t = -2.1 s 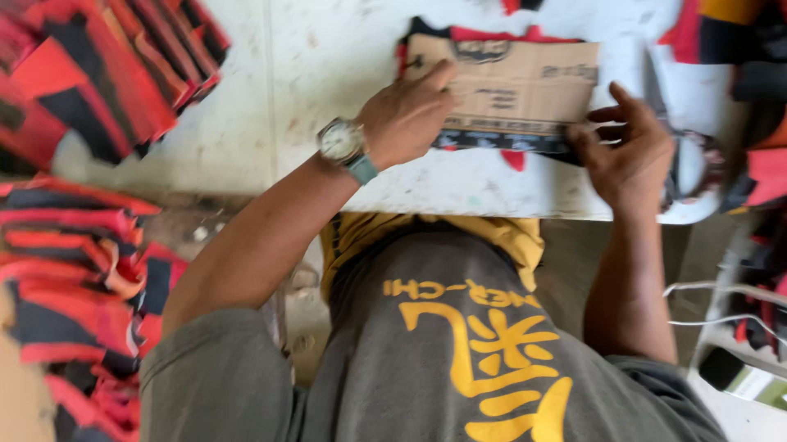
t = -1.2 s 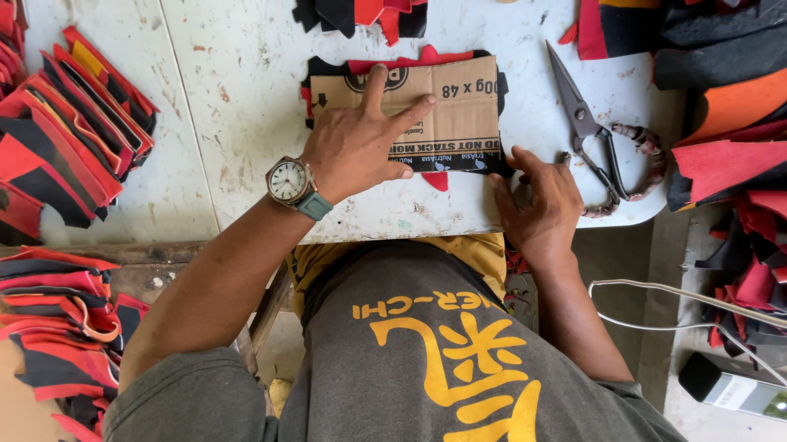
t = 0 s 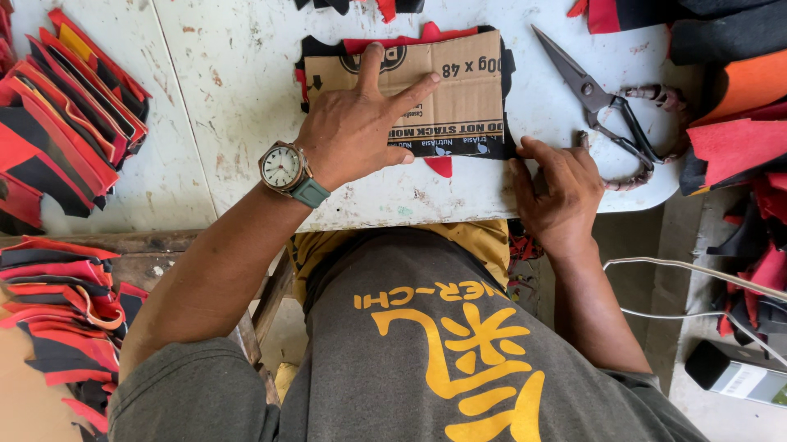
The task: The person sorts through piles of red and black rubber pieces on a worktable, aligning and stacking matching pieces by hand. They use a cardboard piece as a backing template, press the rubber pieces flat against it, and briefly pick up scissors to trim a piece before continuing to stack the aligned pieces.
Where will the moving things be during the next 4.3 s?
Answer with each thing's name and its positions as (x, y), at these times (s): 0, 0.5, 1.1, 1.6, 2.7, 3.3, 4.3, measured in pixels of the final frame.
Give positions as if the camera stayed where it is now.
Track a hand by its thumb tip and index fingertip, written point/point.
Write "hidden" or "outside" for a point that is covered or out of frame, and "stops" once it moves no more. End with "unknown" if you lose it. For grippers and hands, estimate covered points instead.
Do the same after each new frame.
printed cardboard template: (406, 101) (403, 99) (412, 95) (414, 86) (418, 44) (414, 43) (412, 88)
red, orange and black patchwork piece with pointed tab: (445, 162) (446, 161) (446, 161) (446, 161) (465, 101) (461, 101) (445, 154)
left hand: (407, 164)/(436, 76) (408, 146)/(442, 74) (407, 143)/(461, 78) (400, 127)/(436, 49) (388, 75)/(382, 69) (383, 82)/(387, 22) (368, 113)/(371, 76)
right hand: (517, 163)/(527, 141) (515, 170)/(500, 120) (518, 166)/(522, 130) (476, 192)/(480, 153) (487, 176)/(472, 138) (489, 164)/(471, 142) (487, 160)/(490, 129)

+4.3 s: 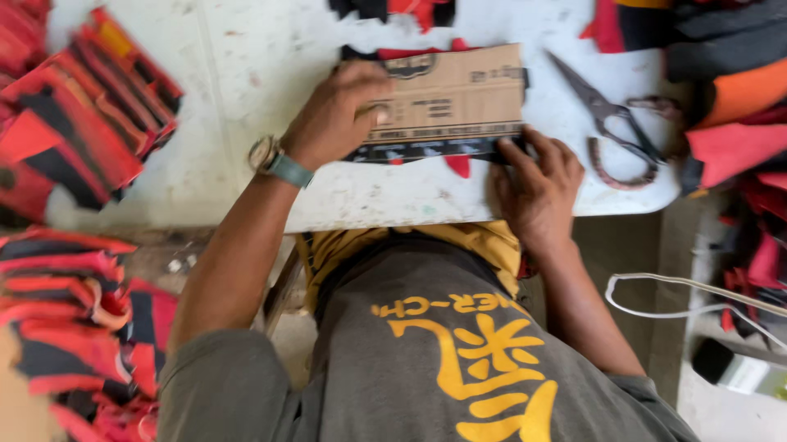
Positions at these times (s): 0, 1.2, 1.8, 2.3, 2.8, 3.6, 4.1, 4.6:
printed cardboard template: (430, 104) (453, 103) (430, 110) (428, 126) (437, 123) (444, 123) (439, 120) (429, 121)
left hand: (388, 125)/(392, 91) (386, 102)/(368, 45) (414, 139)/(426, 96) (419, 149)/(445, 99) (459, 173)/(468, 105) (464, 180)/(475, 107) (458, 182)/(469, 110) (446, 188)/(460, 117)
right hand: (498, 172)/(503, 142) (517, 169)/(529, 146) (490, 179)/(500, 150) (494, 197)/(508, 156) (490, 57)/(484, 45) (482, 56)/(484, 46) (503, 34)/(501, 19) (547, 99)/(562, 74)

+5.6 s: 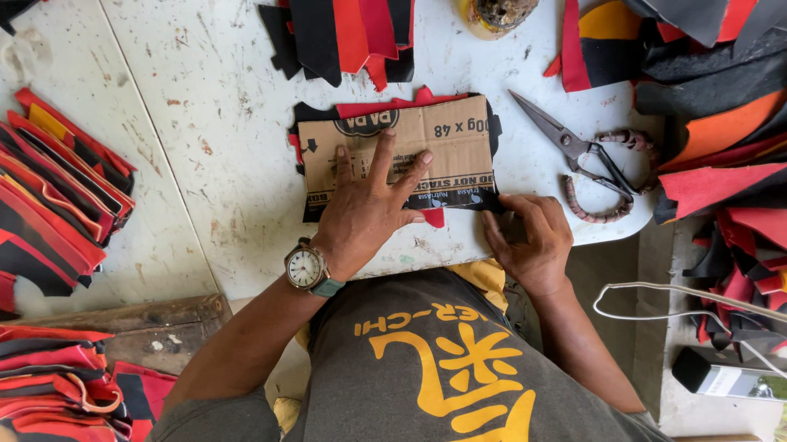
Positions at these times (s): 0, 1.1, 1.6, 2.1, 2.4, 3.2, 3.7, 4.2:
printed cardboard template: (397, 161) (416, 134) (426, 118) (417, 121) (411, 127) (405, 127) (404, 99) hidden
red, orange and black patchwork piece with pointed tab: (437, 216) (437, 216) (437, 216) (437, 216) (437, 216) (437, 216) (437, 216) (449, 130)
left hand: (422, 226)/(427, 155) (440, 200)/(439, 127) (395, 143)/(437, 122) (380, 149)/(421, 125) (377, 185)/(409, 131) (378, 182)/(422, 135) (383, 140)/(393, 111) (262, 97)/(286, 64)
right hand: (489, 214)/(506, 197) (502, 195)/(506, 167) (506, 188)/(510, 162) (501, 190)/(507, 160) (498, 191)/(510, 167) (493, 192)/(501, 171) (478, 204)/(479, 182) (405, 206)/(403, 157)

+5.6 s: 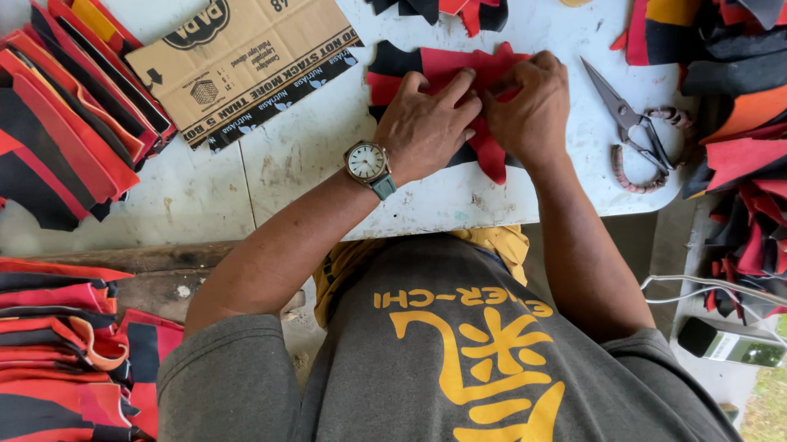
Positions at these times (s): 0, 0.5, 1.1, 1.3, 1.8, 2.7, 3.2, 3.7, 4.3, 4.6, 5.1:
large scissors with wrapped handles: (628, 119) (628, 119) (628, 119) (628, 119) (628, 119) (615, 115) (601, 127) (597, 131) (678, 154) (671, 95) (609, 73)
red, orange and black patchwork piece with pointed tab: (498, 92) (518, 90) (518, 89) (520, 85) (508, 114) (504, 121) (516, 105) (525, 42) (531, 72) (522, 50) (494, 44)
black and red patchwork piece with orange wedge: (412, 80) (416, 82) (411, 89) (414, 91) (414, 91) (486, 182) stops
left hand: (470, 130)/(471, 105) (466, 141)/(472, 94) (464, 131)/(474, 87) (465, 133)/(474, 85) (464, 136)/(471, 91) (516, 96)/(529, 103) (539, 79)/(539, 80) (495, 34)/outside (492, 57)/(497, 8) (510, 83)/(521, 7) (478, 54)/outside
right hand: (485, 91)/(497, 89) (493, 126)/(511, 122) (480, 132)/(500, 129) (491, 112)/(505, 109) (486, 36)/(498, 35) (615, 168)/(639, 136) (599, 172)/(621, 153) (588, 182)/(614, 161) (581, 171)/(577, 164) (545, 125)/(553, 102) (518, 93)/(536, 83)

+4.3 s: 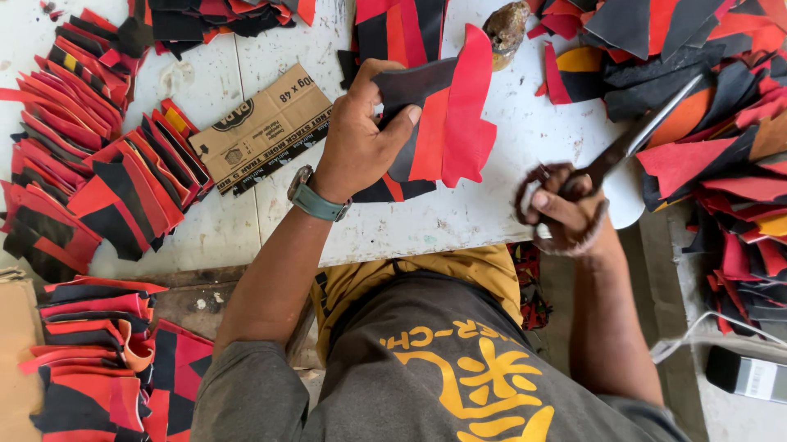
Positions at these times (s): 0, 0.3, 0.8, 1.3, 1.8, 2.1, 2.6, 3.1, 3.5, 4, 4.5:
large scissors with wrapped handles: (603, 166) (550, 113) (510, 108) (497, 159) (497, 166) stops
red, orange and black patchwork piece with pointed tab: (440, 113) (436, 101) (410, 99) (401, 55) (428, 74) (430, 81) (431, 88) (431, 90) stops
left hand: (415, 108)/(408, 77) (430, 123)/(425, 74) (406, 108)/(404, 72) (396, 65)/(383, 21) (417, 72)/(405, 55) (418, 76)/(402, 68) (416, 81)/(401, 70) (412, 80)/(396, 74) (414, 81)/(402, 76) (413, 84)/(398, 74) (413, 87)/(396, 88)
right hand: (537, 196)/(539, 194) (483, 157)/(489, 140) (465, 139)/(479, 130) (473, 190)/(475, 189) (468, 188)/(475, 186) (466, 187)/(475, 192) (468, 182)/(470, 193) (466, 194)/(476, 199) (467, 193)/(473, 194) (463, 194)/(475, 200) (464, 190)/(472, 204)

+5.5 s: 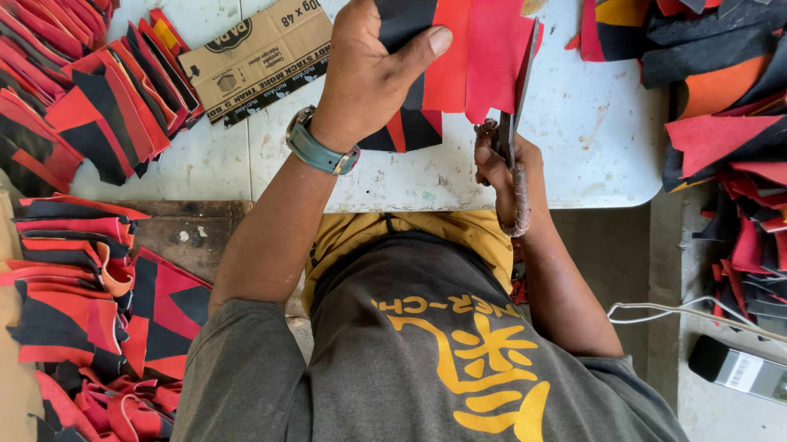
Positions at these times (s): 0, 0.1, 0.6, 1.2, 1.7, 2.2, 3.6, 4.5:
large scissors with wrapped handles: (512, 125) (510, 127) (505, 127) (526, 117) (530, 113) (529, 116) (587, 127) (586, 109)
red, orange and black patchwork piece with pointed tab: (459, 47) (457, 49) (456, 47) (467, 66) (471, 68) (472, 71) (438, 191) (476, 164)
black and red patchwork piece with orange wedge: (403, 129) (403, 129) (403, 129) (403, 129) (403, 129) (403, 129) (403, 129) (358, 86)
left hand: (447, 36)/(426, 31) (446, 36)/(427, 27) (448, 45)/(435, 22) (459, 73)/(452, 24) (463, 78)/(455, 31) (464, 81)/(459, 33) (442, 175)/(450, 165) (393, 152)/(394, 98)
right hand: (477, 148)/(479, 157) (477, 147)/(478, 158) (472, 145)/(481, 169) (482, 145)/(483, 160) (490, 145)/(488, 161) (493, 146)/(489, 163) (568, 149)/(598, 150) (488, 158)/(520, 102)

